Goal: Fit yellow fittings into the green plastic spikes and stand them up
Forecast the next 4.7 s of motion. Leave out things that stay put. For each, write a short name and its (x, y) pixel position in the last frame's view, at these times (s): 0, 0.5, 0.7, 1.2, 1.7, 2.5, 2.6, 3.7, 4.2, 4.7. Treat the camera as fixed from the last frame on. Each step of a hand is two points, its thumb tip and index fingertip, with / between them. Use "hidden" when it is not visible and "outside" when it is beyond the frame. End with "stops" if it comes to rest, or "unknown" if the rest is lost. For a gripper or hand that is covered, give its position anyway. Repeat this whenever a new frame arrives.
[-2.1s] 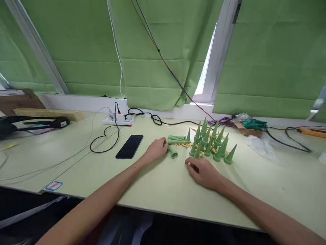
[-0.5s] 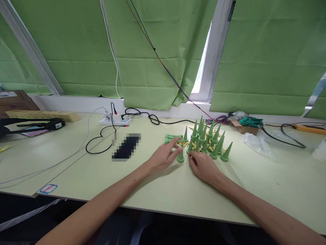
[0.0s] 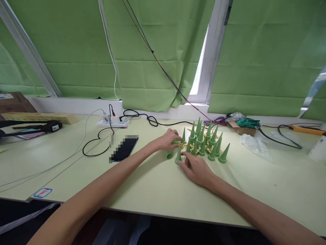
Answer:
small yellow fitting: hidden hidden hidden hidden hidden (175, 133) (177, 136) (186, 153) (190, 148) (187, 149)
left hand: (177, 146)/(182, 144) (182, 148)/(181, 150) (180, 147)/(180, 150) (179, 147)/(182, 147) (181, 150)/(181, 149) (177, 137)/(177, 130) (177, 139)/(177, 132) (187, 159)/(188, 153) (184, 151)/(177, 143) (184, 156)/(176, 160)
right hand: (181, 162)/(180, 158) (181, 163)/(180, 162) (181, 164)/(180, 162) (182, 164)/(181, 163) (182, 164)/(181, 163) (182, 163)/(180, 158) (183, 161)/(181, 157) (189, 155)/(187, 159) (193, 150)/(191, 155) (190, 151)/(188, 154)

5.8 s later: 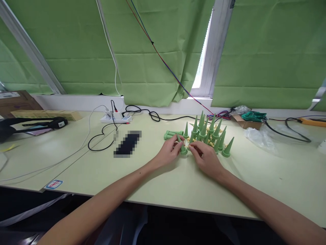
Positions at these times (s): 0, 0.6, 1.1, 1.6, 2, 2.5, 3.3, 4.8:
small yellow fitting: (189, 145) (188, 148) (188, 149) (186, 151) (184, 152) (184, 152) (186, 152) (186, 150)
left hand: (184, 142)/(185, 143) (186, 143)/(178, 148) (187, 144)/(183, 148) (188, 145)/(180, 149) (188, 145)/(178, 151) (188, 144)/(180, 151) (189, 144)/(185, 151) (187, 144)/(184, 149)
right hand: (191, 147)/(189, 150) (191, 148)/(190, 153) (190, 149)/(189, 154) (188, 152)/(188, 158) (187, 153)/(187, 159) (187, 153)/(187, 159) (188, 151)/(190, 158) (188, 150)/(193, 157)

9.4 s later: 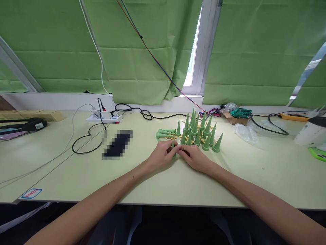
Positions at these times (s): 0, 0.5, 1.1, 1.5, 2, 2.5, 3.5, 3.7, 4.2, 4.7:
left hand: (179, 146)/(177, 152) (179, 146)/(178, 152) (178, 143)/(176, 148) (180, 146)/(177, 152) (179, 147)/(177, 151) (171, 138)/(178, 139) (178, 144)/(178, 141) stops
right hand: (178, 151)/(180, 156) (180, 149)/(182, 158) (178, 150)/(181, 155) (179, 151)/(183, 156) (179, 150)/(180, 158) (179, 146)/(186, 155) (183, 144)/(188, 153) (184, 144)/(188, 154) (181, 144)/(183, 151) (183, 144)/(186, 152)

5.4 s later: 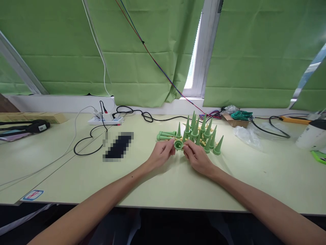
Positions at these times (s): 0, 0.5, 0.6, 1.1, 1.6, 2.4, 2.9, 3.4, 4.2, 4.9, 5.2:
green plastic spike: (178, 144) (179, 146) (180, 145) (179, 144) (178, 148) (180, 148) (182, 148) (181, 151) (180, 148) (178, 146) (178, 150)
left hand: (173, 139)/(173, 155) (177, 143)/(174, 158) (180, 146)/(176, 156) (182, 151)/(183, 148) (178, 152)/(184, 146) (177, 142)/(175, 153) (179, 144)/(178, 157) (183, 151)/(177, 154) (178, 152)/(183, 148) (177, 140)/(176, 151) (179, 143)/(177, 154)

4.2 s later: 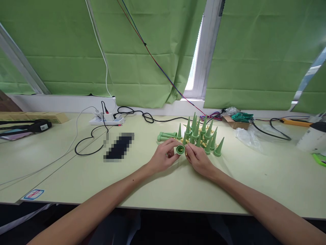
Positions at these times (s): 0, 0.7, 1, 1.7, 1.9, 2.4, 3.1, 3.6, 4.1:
left hand: (179, 153)/(184, 149) (178, 141)/(176, 152) (180, 144)/(177, 155) (182, 152)/(182, 152) (182, 151)/(183, 147) (183, 150)/(179, 147) (181, 148)/(180, 146) (185, 157)/(182, 147) (183, 152)/(183, 146)

